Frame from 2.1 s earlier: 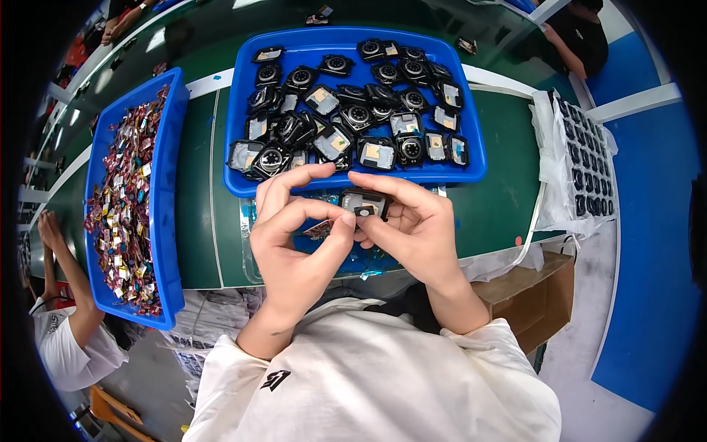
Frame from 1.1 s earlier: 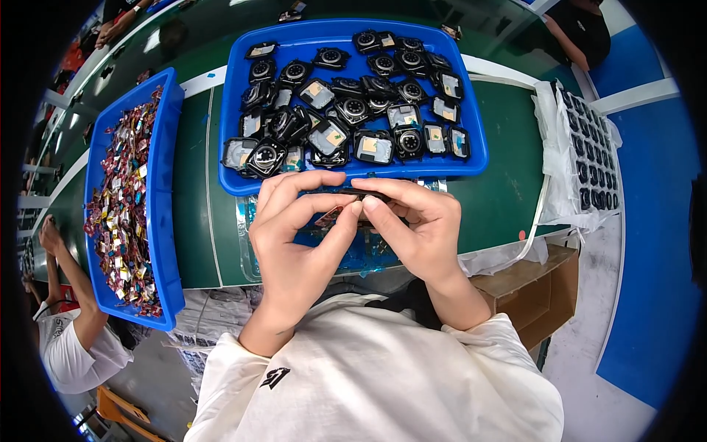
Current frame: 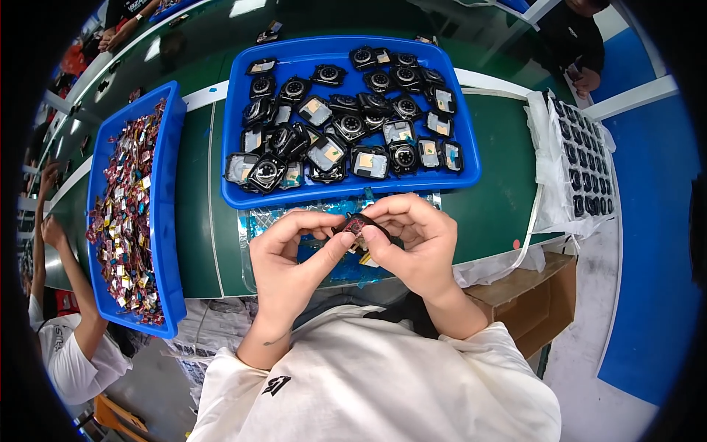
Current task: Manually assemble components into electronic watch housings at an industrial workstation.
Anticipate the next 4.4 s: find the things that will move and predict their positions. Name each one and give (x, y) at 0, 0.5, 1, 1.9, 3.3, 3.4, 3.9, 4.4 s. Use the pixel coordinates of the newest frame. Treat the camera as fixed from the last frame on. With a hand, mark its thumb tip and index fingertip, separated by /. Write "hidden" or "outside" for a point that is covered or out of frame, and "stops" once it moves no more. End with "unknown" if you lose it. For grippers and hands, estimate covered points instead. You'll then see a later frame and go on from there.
black watch housing: (367, 229) (405, 306) (493, 47) (482, 62) stops
red circuit board with battery: (355, 227) (393, 310) (490, 46) (477, 59) stops
red circuit board with battery: hidden hidden hidden (360, 225) (345, 240) (341, 242) (328, 249) (334, 259)
left hand: (348, 236)/(337, 216) (367, 288)/(372, 259) (308, 240)/(312, 226) (346, 235)/(335, 233) (338, 245)/(325, 237) (339, 247)/(322, 226) (355, 250)/(348, 239) (362, 264)/(358, 259)
right hand: (362, 235)/(364, 212) (397, 301)/(391, 295) (503, 53)/(503, 52) (374, 231)/(358, 203) (369, 230)/(370, 217) (371, 227)/(375, 221) (369, 242)/(375, 237) (379, 243)/(377, 256)

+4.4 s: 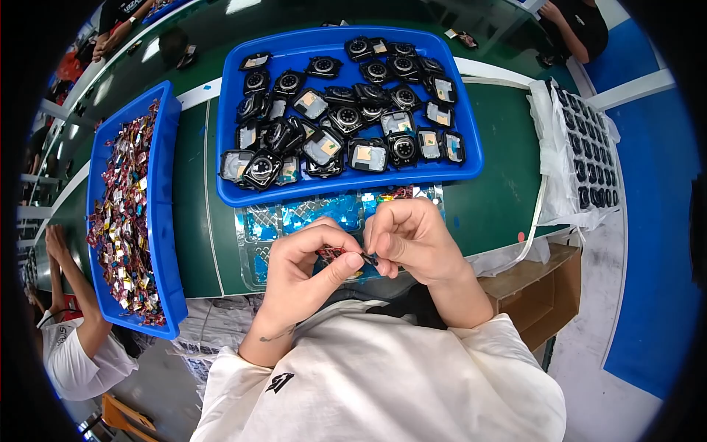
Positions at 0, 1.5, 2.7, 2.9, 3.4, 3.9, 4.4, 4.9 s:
black watch housing: (368, 156) (359, 200) (358, 198) (358, 200) (364, 208) (367, 207) (372, 212) (357, 216)
red circuit board with battery: (331, 255) (312, 230) (324, 221) (329, 210) (339, 216) (346, 217) (354, 219) (344, 212)
left hand: (361, 260)/(356, 255) (347, 223)/(343, 219) (344, 213)/(340, 203) (333, 216)/(327, 206) (340, 223)/(332, 216) (340, 228)/(337, 219) (350, 235)/(349, 224) (336, 220)/(327, 205)
right hand: (377, 239)/(376, 251) (363, 196)/(365, 161) (361, 197)/(356, 180) (364, 191)/(363, 164) (368, 197)/(366, 173) (366, 199)/(371, 181) (365, 204)/(368, 186) (360, 216)/(360, 200)

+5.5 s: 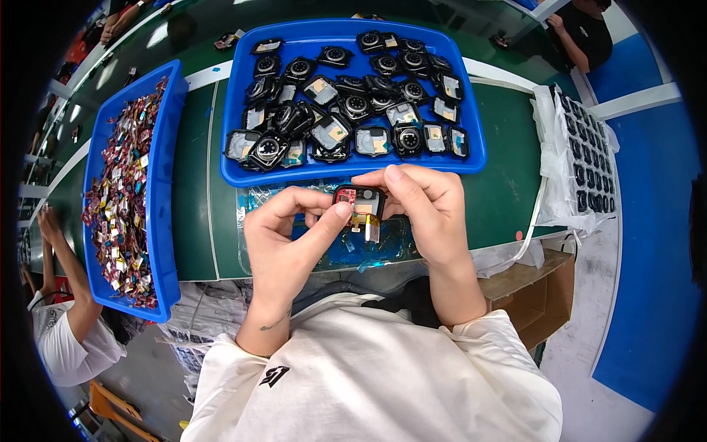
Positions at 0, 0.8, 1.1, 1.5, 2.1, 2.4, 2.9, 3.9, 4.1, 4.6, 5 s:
black watch housing: (360, 202) (356, 210) (363, 218) (379, 280) (541, 36) (554, 73) (541, 69) (538, 58) stops
red circuit board with battery: (347, 198) (350, 207) (355, 217) (364, 288) (541, 33) hidden hidden hidden hidden hidden hidden
left hand: (345, 208)/(336, 203) (346, 213)/(340, 209) (350, 223)/(348, 214) (367, 272)/(368, 262) (203, 218)/(204, 204) (211, 225)/(204, 212) (221, 212)/(218, 211) (146, 223)/(125, 200) (149, 217)/(115, 167) (159, 211)/(143, 160) (145, 205)/(131, 172)
right hand: (386, 173)/(360, 179) (367, 200)/(359, 187) (374, 232)/(368, 212) (388, 292)/(378, 287) (538, 47)/(542, 42) (541, 71)/(545, 71) (543, 55)/(545, 56) (438, 180)/(446, 186) (441, 176)/(447, 183) (439, 179)/(448, 185) (433, 178)/(441, 185)

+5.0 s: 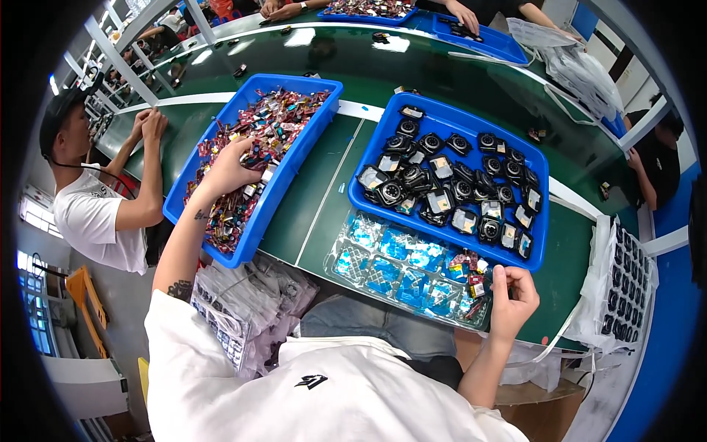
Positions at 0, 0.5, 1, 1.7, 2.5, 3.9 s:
bunch of red circuit boards: (254, 155) (227, 127) (338, 148) (458, 268) (412, 262) (401, 262)
left hand: (258, 176)/(259, 143) (223, 138)/(227, 122) (316, 170)/(336, 117) (445, 276)/(475, 251) (371, 255)/(397, 232) (365, 308)/(364, 306)
right hand: (497, 268)/(500, 275) (496, 268)/(499, 275) (475, 277)/(510, 260) (436, 285)/(431, 281) (405, 291)/(423, 244) (412, 293)/(417, 284)

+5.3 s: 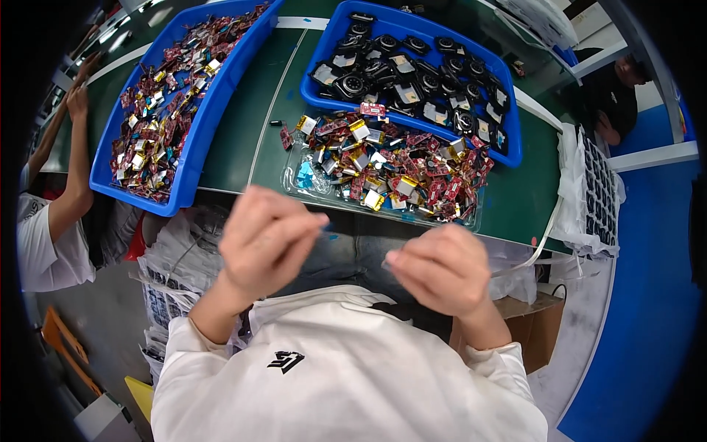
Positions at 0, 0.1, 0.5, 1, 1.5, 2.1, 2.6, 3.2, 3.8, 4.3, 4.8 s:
small clump of red circuit boards: hidden hidden hidden hidden (143, 127) (169, 124) (174, 74) (381, 118) hidden hidden hidden
red circuit board with battery: hidden hidden hidden hidden hidden hidden hidden hidden (276, 124) (378, 146) (384, 146)
left hand: (320, 226)/(324, 213) (305, 183)/(311, 157) (304, 164)/(306, 150) (265, 142)/(278, 120) (258, 132)/(254, 131) (180, 139)/(178, 120) (185, 73)/(182, 59) (369, 160)/(397, 95) (263, 129)/(260, 123) (357, 155)/(369, 135) (377, 161)/(371, 146)
right hand: (393, 256)/(396, 246) (414, 187)/(421, 172) (407, 153)/(413, 153) (370, 152)/(374, 120) (405, 151)/(402, 133) (474, 141)/(476, 126) (472, 141)/(472, 127) (385, 173)/(391, 135) (385, 168)/(386, 133) (396, 154)/(402, 130) (405, 148)/(409, 129)

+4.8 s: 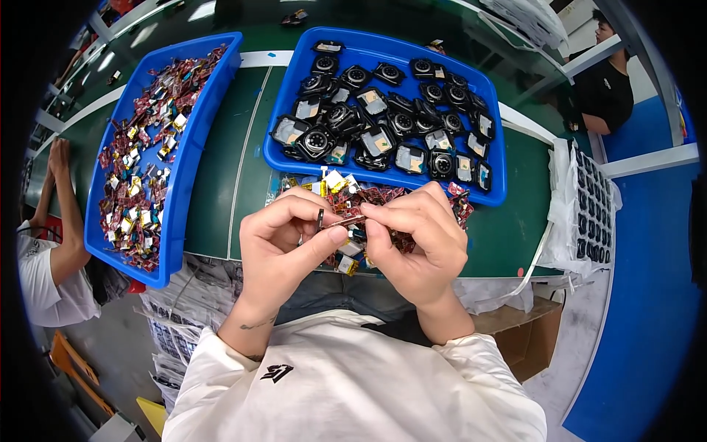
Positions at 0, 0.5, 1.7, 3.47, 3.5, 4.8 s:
red circuit board with battery: (347, 221) (356, 229) (373, 246) (341, 232) (342, 230) (375, 217)
black watch housing: (377, 143) (377, 143) (377, 143) (400, 208) (398, 211) (404, 216)
left hand: (342, 235)/(334, 221) (343, 234)/(343, 211) (359, 258)/(365, 242) (371, 225)/(369, 218) (374, 223)/(374, 216) (376, 234)/(369, 207)
right hand: (370, 218)/(370, 205) (366, 242)/(376, 228) (381, 242)/(391, 233) (409, 206)/(405, 174) (405, 215)/(402, 179) (412, 214)/(414, 191)

